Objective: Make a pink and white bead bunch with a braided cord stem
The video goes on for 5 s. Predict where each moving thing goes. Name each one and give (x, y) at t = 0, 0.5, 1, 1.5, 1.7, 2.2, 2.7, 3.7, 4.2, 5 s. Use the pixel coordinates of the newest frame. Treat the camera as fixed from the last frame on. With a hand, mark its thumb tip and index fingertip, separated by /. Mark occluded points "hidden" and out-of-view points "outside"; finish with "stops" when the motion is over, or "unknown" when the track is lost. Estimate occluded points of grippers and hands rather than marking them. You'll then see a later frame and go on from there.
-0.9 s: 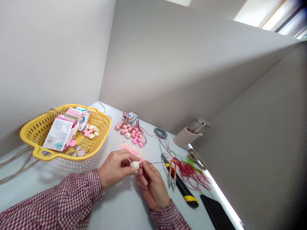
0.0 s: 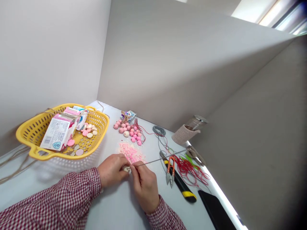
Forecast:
white soap bead: (127, 169) (126, 168) (125, 169) (125, 168) (124, 169) (125, 169) (124, 169) (124, 170) (131, 168) (131, 162)
long thin metal needle: (161, 158) (166, 161) (159, 160) (166, 166) (160, 161) (171, 165) (159, 163) (144, 172) (152, 158) (156, 162)
left hand: (126, 171)/(129, 173) (125, 172)/(129, 172) (124, 171)/(128, 173) (125, 172)/(129, 173) (125, 171)/(127, 175) (125, 172)/(129, 173) (125, 172)/(127, 172) (123, 171)/(126, 173) (135, 158)/(133, 167) (135, 167)/(134, 161)
right hand: (133, 168)/(128, 171) (136, 166)/(132, 170) (130, 168)/(124, 170) (135, 168)/(131, 173) (130, 168)/(125, 171) (137, 168)/(133, 175) (130, 168)/(125, 171) (129, 169)/(124, 173) (140, 159)/(138, 168) (144, 156)/(139, 164)

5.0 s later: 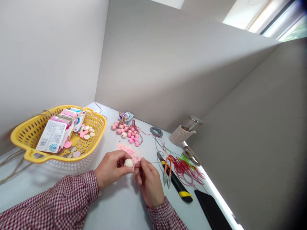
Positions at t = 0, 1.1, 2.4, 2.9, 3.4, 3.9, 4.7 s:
white soap bead: (129, 164) (128, 159) (123, 173) stops
long thin metal needle: (153, 163) hidden (168, 168) (170, 163) (164, 161) (152, 149) (151, 150)
left hand: (133, 168)/(131, 163) (132, 155)/(128, 155) (120, 176)/(127, 175) (120, 176)/(128, 174) (120, 176)/(128, 176) (121, 175)/(122, 175) (122, 176)/(122, 174)
right hand: (142, 157)/(137, 165) (145, 159)/(139, 164) (133, 168)/(128, 174) (134, 167)/(130, 175) (132, 167)/(126, 174) (128, 166)/(124, 173) (125, 167)/(125, 174)

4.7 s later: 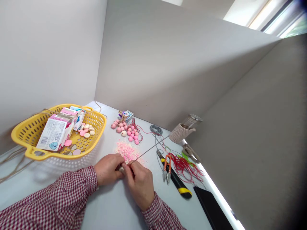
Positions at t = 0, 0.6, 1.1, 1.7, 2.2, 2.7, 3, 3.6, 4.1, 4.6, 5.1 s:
white soap bead: (122, 170) (123, 170) (123, 170) (126, 164) (126, 160) (120, 156) (120, 155) (127, 162) (128, 163) (127, 164) (125, 164)
long thin metal needle: (151, 148) (146, 146) (146, 145) (161, 142) (189, 151) (153, 158) (148, 153) (204, 188) (203, 187) (199, 193) (161, 137)
left hand: (123, 173)/(123, 171) (122, 173)/(122, 173) (122, 172)/(123, 174) (127, 169)/(131, 164) (131, 166)/(134, 159) (124, 147)/(128, 153) (128, 159)/(129, 150) (132, 168)/(134, 162) (133, 169)/(135, 164) (132, 169)/(132, 164) (128, 168)/(129, 165)
right hand: (125, 164)/(125, 171) (129, 164)/(129, 172) (128, 162)/(127, 168) (152, 157)/(156, 168) (155, 156)/(148, 157) (132, 168)/(127, 179) (129, 170)/(128, 182) (142, 167)/(133, 169) (144, 167)/(135, 168) (142, 169)/(133, 170) (149, 157)/(146, 168)

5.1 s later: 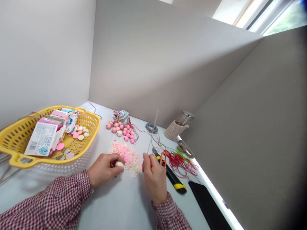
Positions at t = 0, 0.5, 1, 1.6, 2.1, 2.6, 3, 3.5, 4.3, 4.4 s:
long thin metal needle: (152, 135) (141, 147) stops
orange thread snips: (164, 160) (164, 165) (165, 154) (142, 164) (139, 164) (139, 165) (140, 164) (144, 164) (148, 163) (148, 163)
left hand: (123, 168)/(124, 165) (124, 169)/(125, 167) (123, 173)/(124, 168) (123, 174)/(128, 170) (123, 174)/(130, 170) (122, 171)/(126, 167) (123, 172)/(128, 165) (124, 171)/(126, 165) (121, 169)/(124, 163) (122, 167)/(124, 161)
right hand: (144, 156)/(141, 168) (163, 159)/(169, 163) (163, 147)/(161, 151) (133, 163)/(133, 163) (131, 163)/(130, 164) (131, 163)/(128, 165) (131, 162)/(130, 164) (134, 161)/(133, 162) (137, 160)/(136, 161) (137, 160)/(137, 161)

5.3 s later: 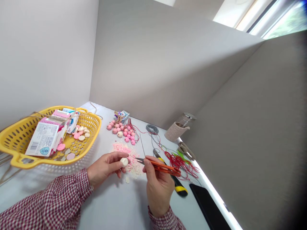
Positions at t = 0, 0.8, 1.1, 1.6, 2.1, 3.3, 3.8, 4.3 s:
white soap bead: (124, 162) (123, 156) (122, 155) (123, 156) (123, 157) (122, 156) (123, 154) (121, 154)
orange thread snips: (158, 166) (143, 172) (141, 164) (133, 161) (129, 163) (159, 165) stops
black and yellow utility knife: (174, 179) (174, 179) (174, 179) (174, 179) (174, 179) (163, 163) (144, 164) (134, 168)
left hand: (129, 163)/(130, 157) (125, 158)/(127, 152) (124, 155)/(125, 150) (125, 157)/(125, 153) (126, 159)/(125, 154) (124, 159)/(125, 153) (125, 156)/(124, 151) (125, 155)/(124, 151)
right hand: (146, 160)/(145, 158) (133, 174)/(133, 157) (156, 166)/(140, 147) (135, 166)/(132, 153) (131, 169)/(130, 154) (166, 166)/(168, 167) (145, 167)/(142, 159) (137, 173)/(133, 164)

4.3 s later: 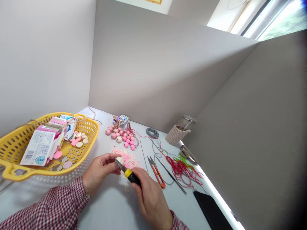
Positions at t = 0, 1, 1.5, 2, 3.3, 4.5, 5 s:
white soap bead: (118, 161) (117, 157) (116, 158) (114, 155) (116, 158) stops
black and yellow utility knife: (132, 176) (130, 176) (133, 175) (137, 174) (140, 174) (134, 177) (134, 176)
left hand: (122, 162)/(122, 157) (120, 159)/(120, 153) (120, 159)/(119, 155) (118, 157)/(116, 151) (118, 158)/(118, 156) (122, 162)/(120, 159) (121, 162)/(118, 155)
right hand: (136, 182)/(131, 172) (133, 181)/(130, 171) (134, 181)/(131, 171) (138, 177)/(136, 172) (140, 177)/(138, 169) (137, 182)/(134, 172) (137, 181)/(134, 172)

